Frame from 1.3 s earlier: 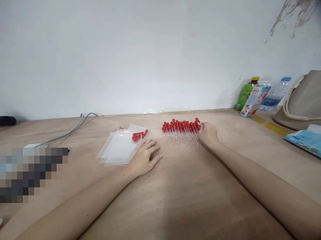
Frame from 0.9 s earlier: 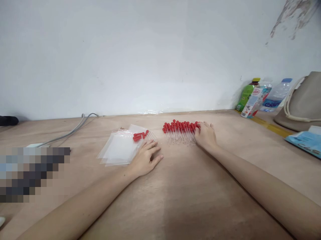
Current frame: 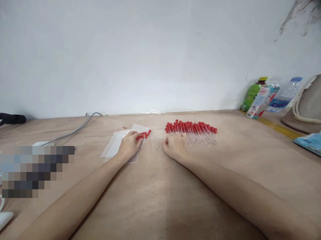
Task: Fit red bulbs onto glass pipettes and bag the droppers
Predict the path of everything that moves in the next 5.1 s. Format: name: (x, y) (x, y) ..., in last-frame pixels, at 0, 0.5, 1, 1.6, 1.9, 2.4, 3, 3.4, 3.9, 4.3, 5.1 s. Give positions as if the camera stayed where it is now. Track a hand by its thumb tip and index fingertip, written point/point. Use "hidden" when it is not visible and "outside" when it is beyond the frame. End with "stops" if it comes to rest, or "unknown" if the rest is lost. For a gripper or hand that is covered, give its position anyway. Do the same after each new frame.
red rubber bulb: (139, 137) (141, 136) (146, 138) (168, 156) (170, 154) (171, 157) (172, 159) (171, 160) (168, 156) stops
clear glass pipette: hidden (185, 157) (181, 154) (182, 153) (179, 154) (178, 157) (177, 158) (177, 160) (178, 156) (178, 157) (176, 156)
left hand: (141, 138)/(142, 135) (142, 139)/(141, 140) (148, 140)/(149, 139) (169, 157)/(171, 155) (170, 156)/(174, 153) (171, 159)/(175, 158) (172, 161)/(175, 159) (172, 162)/(175, 159) (171, 159)/(173, 156) stops
right hand: (165, 142)/(167, 144) (183, 158)/(182, 154) (184, 154)/(181, 156) (185, 155)/(177, 151) (184, 157)/(176, 153) (187, 159)/(174, 155) (185, 162)/(175, 159) (185, 162)/(176, 159) (185, 155)/(177, 151) (186, 159)/(180, 157) (180, 159)/(179, 160)

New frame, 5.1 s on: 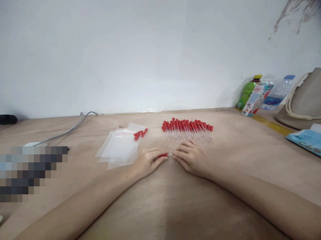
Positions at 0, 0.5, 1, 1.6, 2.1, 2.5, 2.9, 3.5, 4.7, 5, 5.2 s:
red rubber bulb: (164, 155) (179, 124) hidden hidden hidden hidden hidden hidden hidden hidden hidden
clear glass pipette: (172, 155) (185, 135) hidden hidden hidden hidden hidden hidden hidden hidden hidden
red rubber bulb: hidden (136, 137) (136, 137) (137, 137) (139, 135) (163, 153) (164, 154) (162, 153) (164, 156) stops
clear glass pipette: hidden hidden hidden (151, 134) (162, 135) (182, 147) (178, 150) (175, 153) (174, 156) stops
left hand: (166, 158)/(170, 154) (165, 157)/(168, 153) (164, 157)/(168, 153) (140, 137)/(140, 135) (138, 136)/(140, 133) (159, 154)/(167, 148) (165, 154)/(168, 154) (166, 154)/(168, 152) (168, 160)/(170, 157) stops
right hand: (176, 157)/(175, 158) (182, 127)/(185, 133) (169, 127)/(174, 131) (152, 134)/(156, 136) (166, 139)/(169, 142) (189, 152)/(184, 150) (188, 152)/(178, 148) (182, 156)/(175, 152) (180, 158)/(175, 157) (178, 159)/(177, 162) (176, 159)/(177, 162)

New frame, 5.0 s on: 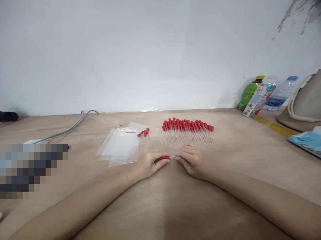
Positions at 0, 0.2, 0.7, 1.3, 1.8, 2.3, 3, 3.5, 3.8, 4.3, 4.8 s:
red rubber bulb: (165, 158) (165, 158) (164, 156) (187, 117) (189, 120) stops
clear glass pipette: (174, 157) (173, 157) (172, 155) (191, 126) (193, 129) hidden hidden hidden hidden hidden hidden
red rubber bulb: hidden hidden hidden hidden hidden (149, 136) (151, 139) (160, 152) (160, 152) (162, 154) (162, 157)
clear glass pipette: hidden hidden hidden hidden hidden hidden (166, 136) (176, 151) (172, 152) (170, 155) (171, 157)
red rubber bulb: hidden hidden hidden hidden hidden (142, 139) (140, 146) (138, 153) stops
left hand: (169, 160)/(171, 159) (169, 160)/(172, 159) (168, 158)/(170, 155) (144, 137)/(142, 131) (146, 140)/(146, 134) (144, 139)/(145, 140) (148, 142)/(151, 139) (163, 155)/(163, 153) (164, 155)/(163, 154) (163, 155)/(165, 155) (164, 158)/(167, 159)
right hand: (178, 158)/(177, 161) (176, 158)/(177, 162) (175, 157)/(174, 159) (190, 124)/(191, 128) (191, 125)/(192, 127) (161, 133)/(164, 135) (169, 135)/(170, 137) (180, 155)/(177, 153) (176, 155)/(173, 155) (175, 157)/(170, 156) (175, 158)/(171, 158)

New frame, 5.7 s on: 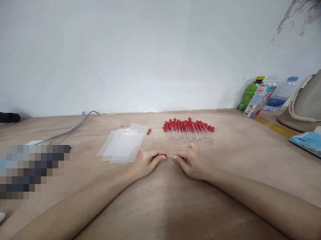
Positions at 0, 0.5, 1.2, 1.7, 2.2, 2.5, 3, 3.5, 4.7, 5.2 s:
red rubber bulb: (164, 155) (162, 158) (161, 157) (160, 159) (161, 157) (169, 134) (161, 128) stops
clear glass pipette: (171, 157) (172, 158) (173, 156) (171, 158) (170, 157) (177, 142) hidden hidden (162, 138) (162, 138)
red rubber bulb: (138, 153) (138, 153) (138, 153) (138, 153) (138, 153) (141, 149) (146, 144) (150, 140) (161, 151) (161, 152)
clear glass pipette: (158, 139) (158, 139) (158, 139) (158, 139) (158, 139) (158, 139) (158, 139) hidden (173, 151) (172, 154)
left hand: (164, 157)/(167, 157) (167, 161)/(168, 159) (167, 159)/(168, 156) (167, 161)/(168, 158) (168, 160)/(170, 157) (154, 150)/(149, 142) (142, 153)/(144, 151) (149, 143)/(153, 140) (165, 152)/(166, 150) (164, 153)/(167, 151)
right hand: (175, 157)/(178, 164) (177, 159)/(177, 161) (178, 157)/(175, 158) (174, 158)/(175, 162) (174, 158)/(175, 164) (178, 144)/(180, 149) (162, 132)/(165, 135) (155, 135)/(159, 138) (181, 154)/(176, 152) (179, 157)/(174, 156)

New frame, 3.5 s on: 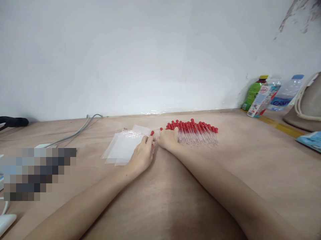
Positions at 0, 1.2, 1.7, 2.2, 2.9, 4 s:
red rubber bulb: (153, 142) (164, 153) (165, 154) (167, 158) (169, 162) (166, 155)
clear glass pipette: hidden (177, 153) (176, 156) (176, 158) (176, 160) (174, 158)
left hand: (152, 145)/(156, 142) (169, 154)/(170, 152) (168, 155)/(170, 153) (170, 160)/(172, 159) (171, 163)/(174, 165) (167, 156)/(170, 151)
right hand: (158, 137)/(162, 139) (185, 156)/(180, 154) (183, 159)/(177, 158) (183, 158)/(178, 160) (187, 155)/(178, 159) (179, 158)/(180, 164)

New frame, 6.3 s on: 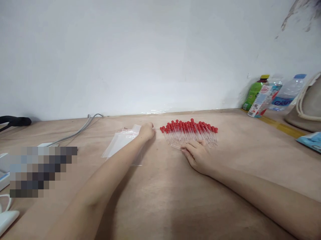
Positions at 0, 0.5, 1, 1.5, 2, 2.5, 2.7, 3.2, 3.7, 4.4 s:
red rubber bulb: (153, 126) (160, 152) (164, 151) (164, 152) (164, 155) (165, 157) (164, 158) (164, 159) (160, 150) (160, 122)
clear glass pipette: (177, 147) (177, 149) (177, 152) (175, 153) (174, 156) (174, 157) (174, 157) (173, 159) (170, 154) hidden
left hand: (155, 130)/(154, 127) (163, 153)/(161, 151) (166, 154)/(167, 149) (164, 153)/(170, 150) (167, 156)/(169, 156) (168, 159)/(170, 158) (169, 160)/(170, 158) (169, 161)/(171, 160) (168, 154)/(167, 148) (169, 125)/(162, 124)
right hand: (185, 150)/(182, 150) (185, 152)/(182, 152) (183, 155)/(181, 155) (182, 157)/(180, 157) (181, 157)/(179, 158) (182, 156)/(178, 157) (181, 156)/(178, 158) (177, 157)/(180, 163) (175, 157)/(174, 160) (185, 157)/(182, 154)

